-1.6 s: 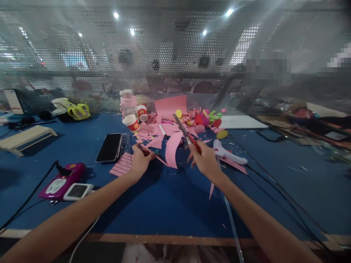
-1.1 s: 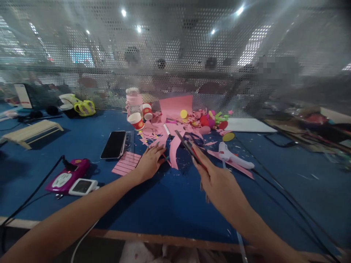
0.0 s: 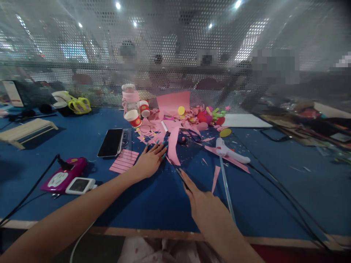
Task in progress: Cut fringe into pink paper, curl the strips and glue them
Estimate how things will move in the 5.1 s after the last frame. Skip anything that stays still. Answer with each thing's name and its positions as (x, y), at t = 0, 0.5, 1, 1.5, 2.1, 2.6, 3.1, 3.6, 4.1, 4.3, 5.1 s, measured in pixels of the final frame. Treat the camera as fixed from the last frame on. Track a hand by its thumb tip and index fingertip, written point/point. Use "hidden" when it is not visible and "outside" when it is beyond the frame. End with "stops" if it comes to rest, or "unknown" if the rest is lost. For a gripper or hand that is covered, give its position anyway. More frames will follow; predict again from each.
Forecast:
red utility knife: (184, 182) (185, 183) (192, 191) (195, 144) (190, 137) (189, 139) (188, 137) (191, 140) (194, 143) (194, 143) (189, 139)
pink paper sheet: (173, 146) (173, 146) (173, 146) (180, 134) (186, 121) (192, 124) hidden hidden hidden hidden hidden
thin pink paper strip: hidden (165, 155) (166, 155) (164, 155) (162, 148) (156, 147) (154, 146) (156, 149) (160, 153) (161, 157) (160, 160)
teal quilling tool: hidden hidden hidden hidden hidden (160, 147) (157, 139) (161, 149) (164, 152) (165, 152) (166, 148)
right hand: (191, 191)/(182, 171) (193, 193)/(183, 172) (201, 202)/(190, 179) (195, 147)/(192, 134) (191, 142)/(195, 131) (188, 140)/(194, 131) (183, 143)/(182, 145) (198, 141)/(207, 134) (207, 143)/(201, 133) (207, 137)/(201, 132) (190, 146)/(198, 139)

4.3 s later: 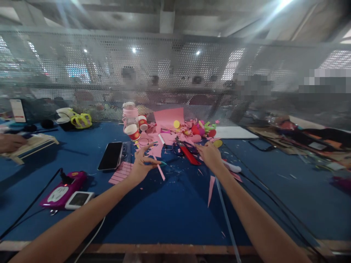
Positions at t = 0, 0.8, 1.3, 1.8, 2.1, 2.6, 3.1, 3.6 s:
red utility knife: (189, 154) (184, 151) (162, 151) stops
thin pink paper strip: (159, 168) (158, 171) (155, 172) (155, 167) (154, 162) (153, 162) (150, 155) (153, 153)
teal quilling tool: (162, 164) (163, 159) (160, 164) (158, 163) (159, 159) (157, 157) (154, 154) (154, 154)
dark blue scissors: hidden hidden (174, 151) (178, 147) (187, 143) (186, 129) (183, 140) (179, 153)
left hand: (158, 163)/(160, 161) (154, 169)/(163, 159) (161, 165)/(160, 158) (160, 164)/(153, 149) (159, 159)/(157, 150) (158, 158)/(158, 153) (156, 155)/(155, 150) (155, 156)/(155, 152)
right hand: (200, 149)/(195, 144) (186, 158)/(192, 150) (173, 147)/(177, 145) (177, 151)/(185, 143) (181, 140)/(180, 140) (179, 134)/(180, 132) unknown

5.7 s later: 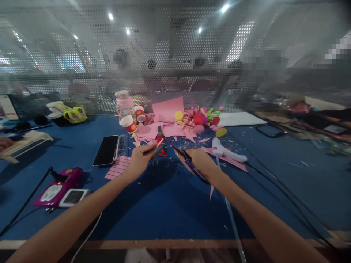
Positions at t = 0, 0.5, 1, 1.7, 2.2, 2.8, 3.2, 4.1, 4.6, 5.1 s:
thin pink paper strip: (159, 145) hidden hidden hidden hidden hidden (170, 130) (168, 130) (168, 130) hidden
teal quilling tool: (159, 149) (166, 137) hidden hidden (172, 139) (171, 139) (169, 134) hidden hidden hidden
dark blue scissors: (185, 156) (187, 153) (189, 149) (192, 146) (195, 143) (200, 143) (191, 144) (189, 144) stops
left hand: (157, 150)/(160, 146) (165, 136)/(167, 135) (166, 137)/(170, 137) (165, 139)/(170, 139) (171, 140)/(174, 135) (170, 140)/(172, 135) (168, 135)/(170, 131) (166, 135)/(169, 132) (164, 135)/(169, 133) (162, 136)/(167, 132)

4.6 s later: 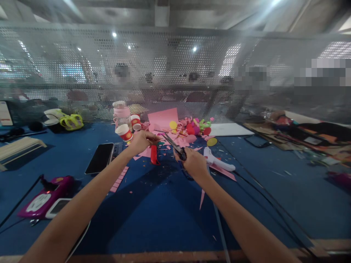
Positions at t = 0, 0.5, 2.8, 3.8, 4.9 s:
thin pink paper strip: (161, 138) hidden hidden hidden (146, 155)
left hand: (157, 142)/(161, 140) (155, 143)/(160, 140) (160, 143)/(164, 145) (162, 146)/(166, 143) (145, 147)/(145, 145)
right hand: (176, 152)/(184, 153) (175, 154)/(181, 157) (172, 154)/(178, 168) unknown

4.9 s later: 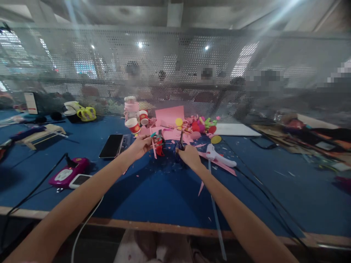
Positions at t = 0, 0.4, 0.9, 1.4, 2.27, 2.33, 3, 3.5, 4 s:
thin pink paper strip: (154, 145) (160, 160) (163, 163) (174, 146) (177, 143) (177, 143) (179, 144) (179, 145) (189, 137)
teal quilling tool: (154, 136) (163, 152) (168, 157) (166, 151) (163, 144) (163, 143) hidden hidden hidden
dark blue scissors: (180, 147) (174, 149) (176, 152) stops
left hand: (153, 138)/(153, 136) (162, 150)/(159, 149) (169, 157)/(164, 155) (160, 150)/(160, 145) unknown
right hand: (177, 148)/(181, 152) (175, 145)/(179, 148) (175, 147)/(173, 143) (183, 137)/(186, 144) (189, 136)/(191, 143) (190, 137)/(192, 144) (191, 138)/(193, 143) (190, 138)/(193, 144) (200, 133)/(202, 139)

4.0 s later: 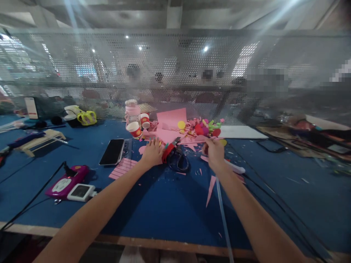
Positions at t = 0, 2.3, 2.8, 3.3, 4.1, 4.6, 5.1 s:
thin pink paper strip: (193, 142) (181, 158) (179, 155) (175, 152) (180, 155) (173, 163) (172, 157)
right hand: (205, 138)/(207, 144) (190, 141)/(195, 152) (190, 142)/(193, 150) (185, 147)/(185, 151) (191, 144)/(191, 152) (182, 148)/(185, 158) (178, 150)/(178, 158)

